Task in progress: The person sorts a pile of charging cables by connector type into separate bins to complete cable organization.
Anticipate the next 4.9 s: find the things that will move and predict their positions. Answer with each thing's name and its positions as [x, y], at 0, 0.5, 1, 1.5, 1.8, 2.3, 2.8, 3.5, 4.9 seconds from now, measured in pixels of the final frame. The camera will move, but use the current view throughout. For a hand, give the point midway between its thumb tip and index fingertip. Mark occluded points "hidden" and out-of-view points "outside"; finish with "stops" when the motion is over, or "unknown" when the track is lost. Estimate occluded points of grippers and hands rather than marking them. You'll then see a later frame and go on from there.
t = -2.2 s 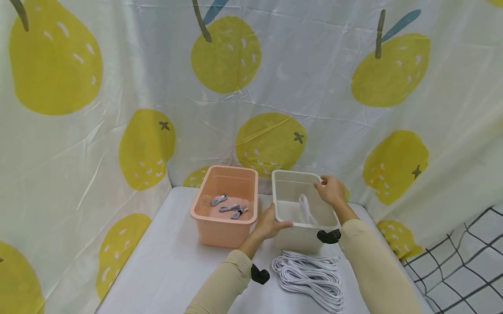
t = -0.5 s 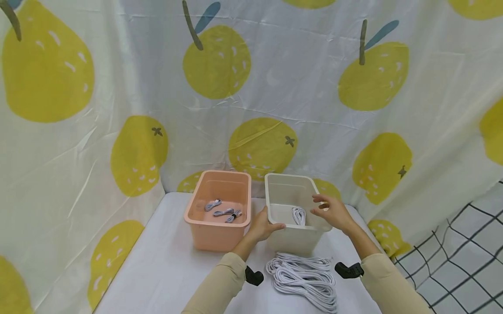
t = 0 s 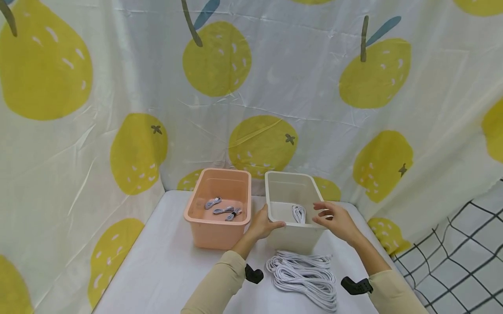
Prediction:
coiled white charging cable: hidden hidden hidden [303, 277] [303, 279] [302, 276] [306, 264] [315, 248] [311, 188]
right hand: [319, 213] [314, 242] [313, 272] [310, 280] [306, 284] [308, 279] [315, 268] [327, 253] [322, 194]

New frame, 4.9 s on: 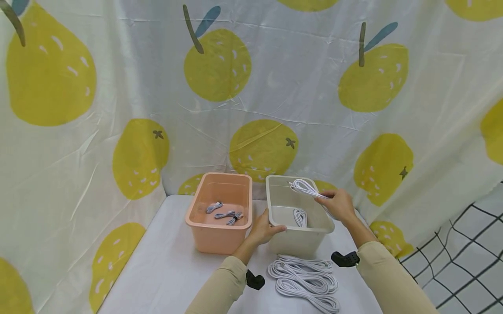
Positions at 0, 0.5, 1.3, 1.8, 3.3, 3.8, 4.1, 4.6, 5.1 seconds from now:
coiled white charging cable: [311, 191] [294, 211] [289, 217] stops
right hand: [323, 197] [315, 186] [312, 194] [313, 198] [311, 249] [312, 268] [312, 275] [310, 280] [310, 280]

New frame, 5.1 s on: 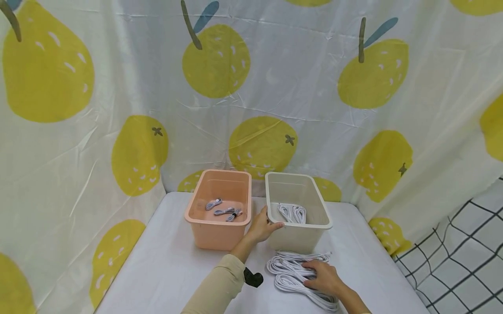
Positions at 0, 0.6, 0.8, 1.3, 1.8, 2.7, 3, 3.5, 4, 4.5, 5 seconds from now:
coiled white charging cable: [300, 270] [301, 272] [301, 272] [301, 270] [300, 271] [302, 258] [306, 255] [312, 243] [318, 217] [310, 197] [304, 188]
right hand: [308, 277] [309, 276] [309, 278] [308, 274] [306, 276] [315, 263] [321, 260] [327, 248] [333, 223] [323, 205] [316, 195]

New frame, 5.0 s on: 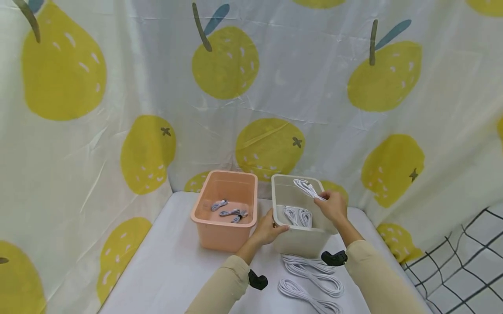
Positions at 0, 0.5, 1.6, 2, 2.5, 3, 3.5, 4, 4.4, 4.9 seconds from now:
coiled white charging cable: [311, 191] [302, 217] [302, 217] [302, 217] [302, 217] [302, 217] [302, 217] [302, 217] [302, 217] hidden
coiled white charging cable: [310, 299] [310, 299] [310, 299] [310, 299] [310, 299] [312, 298] [312, 294] [312, 270] [315, 252] [318, 229]
right hand: [323, 198] [317, 194] [323, 231] [318, 258] [317, 289] [314, 302] [315, 299] [319, 276] [324, 258] [330, 236]

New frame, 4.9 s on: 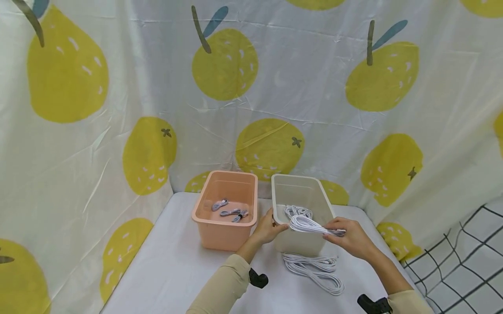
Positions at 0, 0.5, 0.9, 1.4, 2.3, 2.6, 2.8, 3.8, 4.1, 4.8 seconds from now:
coiled white charging cable: [317, 228] [319, 206] [313, 193] [307, 183] [289, 214] stops
right hand: [329, 235] [330, 214] [324, 199] [315, 189] [307, 198] [308, 200] [310, 203] [321, 238] [321, 247] [321, 262]

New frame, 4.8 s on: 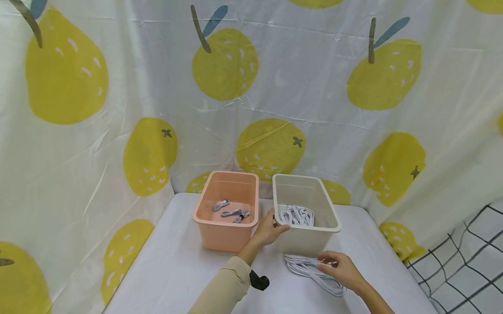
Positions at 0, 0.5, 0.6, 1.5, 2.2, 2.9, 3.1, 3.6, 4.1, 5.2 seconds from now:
coiled white charging cable: [315, 276] [315, 276] [316, 275] [317, 275] [317, 273] [321, 259] [322, 251] [327, 228] [322, 207] [294, 205]
right hand: [323, 263] [322, 279] [322, 280] [325, 281] [327, 279] [333, 265] [335, 257] [339, 235] [334, 213] [310, 187]

